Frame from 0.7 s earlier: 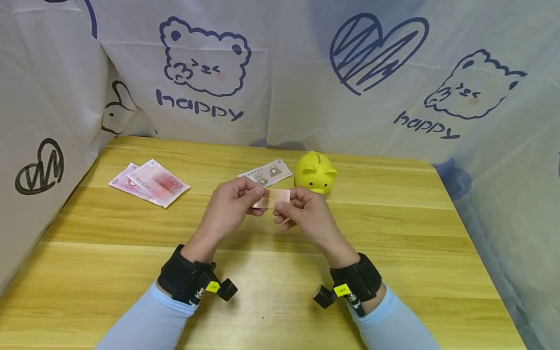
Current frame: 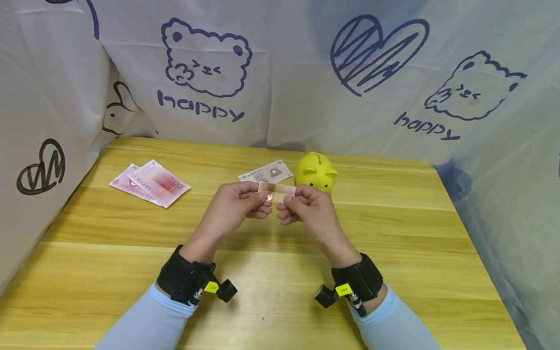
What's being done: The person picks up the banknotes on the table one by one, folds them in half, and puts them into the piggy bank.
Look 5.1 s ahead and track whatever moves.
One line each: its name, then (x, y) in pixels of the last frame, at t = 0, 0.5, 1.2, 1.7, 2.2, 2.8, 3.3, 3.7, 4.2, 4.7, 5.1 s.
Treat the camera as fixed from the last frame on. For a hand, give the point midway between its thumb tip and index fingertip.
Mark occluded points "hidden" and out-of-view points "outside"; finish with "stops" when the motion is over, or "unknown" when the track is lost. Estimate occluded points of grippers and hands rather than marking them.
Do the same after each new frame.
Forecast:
folded pinkish banknote: (277, 192) (278, 191) (277, 193) (278, 194) (278, 195) (276, 195) (277, 201) (276, 203) stops
left hand: (267, 193) (266, 186) (266, 186) (266, 189) (270, 190) (268, 189) (271, 200) (270, 203) stops
right hand: (282, 197) (284, 190) (285, 191) (286, 194) (287, 193) (286, 189) (281, 198) (278, 202) stops

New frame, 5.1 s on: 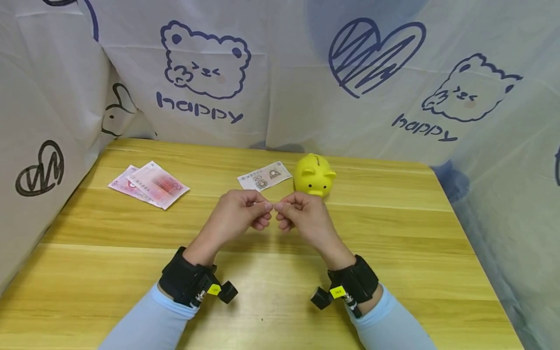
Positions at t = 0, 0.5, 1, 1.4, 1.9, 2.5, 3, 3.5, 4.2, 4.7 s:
folded pinkish banknote: (273, 205) (276, 204) (278, 203) (278, 203) (278, 202) (283, 198) (295, 190) (335, 153) (330, 149) (323, 145)
left hand: (269, 206) (272, 205) (270, 203) (270, 203) (270, 202) (271, 204) (280, 207) (295, 179) (311, 173) (311, 174)
right hand: (275, 205) (280, 202) (282, 200) (282, 201) (285, 198) (282, 198) (296, 185) (333, 150) (326, 147) (317, 145)

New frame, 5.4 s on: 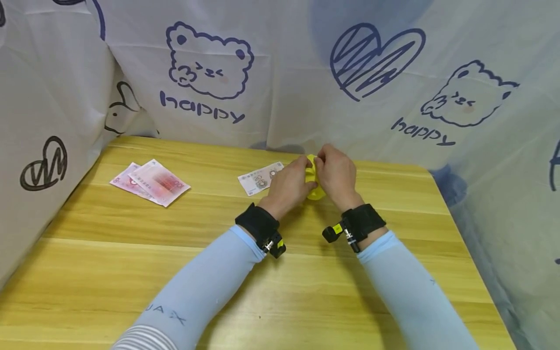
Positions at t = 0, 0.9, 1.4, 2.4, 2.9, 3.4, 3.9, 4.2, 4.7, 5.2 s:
pale brown 20-yuan banknote: (262, 178) (262, 178) (262, 178) (262, 178) (266, 179) (267, 204) (273, 218) (271, 217) (271, 224) (268, 233)
left hand: (310, 175) (310, 174) (310, 174) (259, 192) (261, 209) (254, 237) (256, 219) (256, 227) (254, 218) (252, 214)
right hand: (314, 160) (312, 165) (314, 165) (316, 181) (306, 184) (291, 195) (290, 197) (286, 196) (285, 202) (284, 204)

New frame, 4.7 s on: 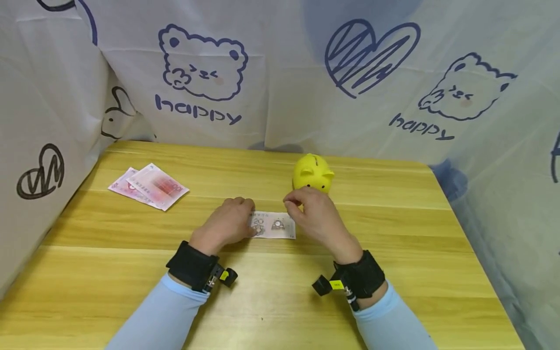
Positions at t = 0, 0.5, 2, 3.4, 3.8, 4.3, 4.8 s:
pale brown 20-yuan banknote: (269, 226) (265, 234) (274, 197) (279, 182) (278, 184) (278, 200) (278, 197)
left hand: (254, 219) (251, 215) (252, 187) (259, 182) (267, 187) (265, 196) (265, 189)

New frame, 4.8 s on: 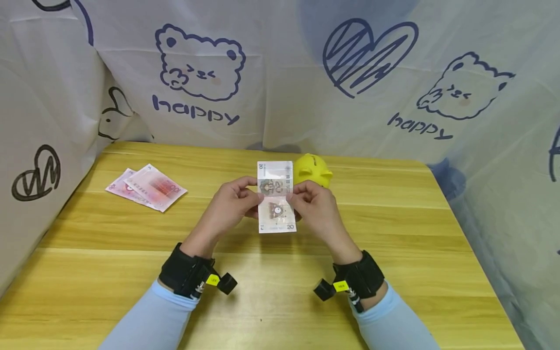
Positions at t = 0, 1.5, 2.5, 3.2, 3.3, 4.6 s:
right hand: (286, 195) (287, 187) (277, 205) (290, 186) (290, 186) (278, 201)

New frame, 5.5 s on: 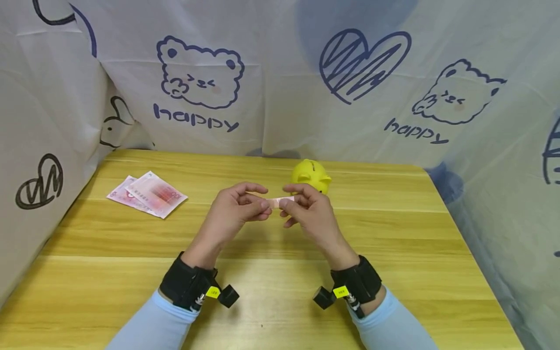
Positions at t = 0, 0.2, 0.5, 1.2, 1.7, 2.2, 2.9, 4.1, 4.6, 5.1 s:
pale brown 20-yuan banknote: (277, 202) (279, 204) (290, 195) (326, 151) (321, 148) (320, 145) hidden hidden hidden hidden
left hand: (267, 198) (269, 204) (278, 197) (304, 176) (302, 177) (303, 178) (303, 178) (303, 178) (272, 185) (203, 204)
right hand: (281, 196) (281, 197) (288, 192) (322, 149) (315, 148) (313, 147) (310, 166) (309, 167) (318, 164) (309, 177)

